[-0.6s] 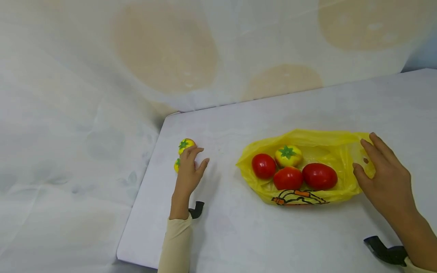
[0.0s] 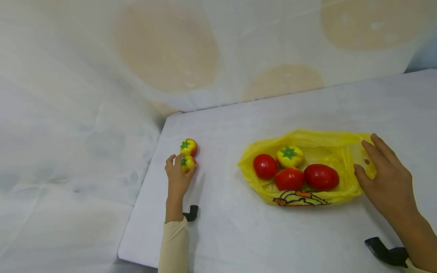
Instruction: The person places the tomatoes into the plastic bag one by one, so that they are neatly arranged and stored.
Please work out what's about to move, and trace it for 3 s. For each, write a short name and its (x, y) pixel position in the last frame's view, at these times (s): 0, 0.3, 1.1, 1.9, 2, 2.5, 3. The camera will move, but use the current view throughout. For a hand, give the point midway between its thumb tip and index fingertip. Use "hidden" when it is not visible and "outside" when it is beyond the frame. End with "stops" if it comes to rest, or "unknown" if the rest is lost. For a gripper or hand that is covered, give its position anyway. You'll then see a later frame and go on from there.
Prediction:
yellow-red tomato with green stem: (188, 164) (188, 164) (188, 164) (181, 156) (183, 155) (201, 145) (230, 141)
left hand: (192, 160) (192, 161) (191, 163) (186, 154) (187, 153) (206, 145) (236, 143)

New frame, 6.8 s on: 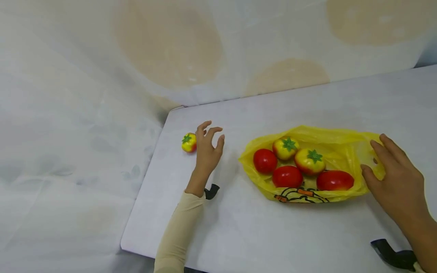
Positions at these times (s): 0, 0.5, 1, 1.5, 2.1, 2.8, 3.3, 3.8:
yellow-red tomato with green stem: (190, 143) (190, 143) (190, 143) (190, 143) (193, 142) (204, 142) (216, 132) (238, 130)
left hand: (226, 134) (206, 135) (199, 137) (199, 137) (195, 139) (209, 139) (222, 130) (245, 130)

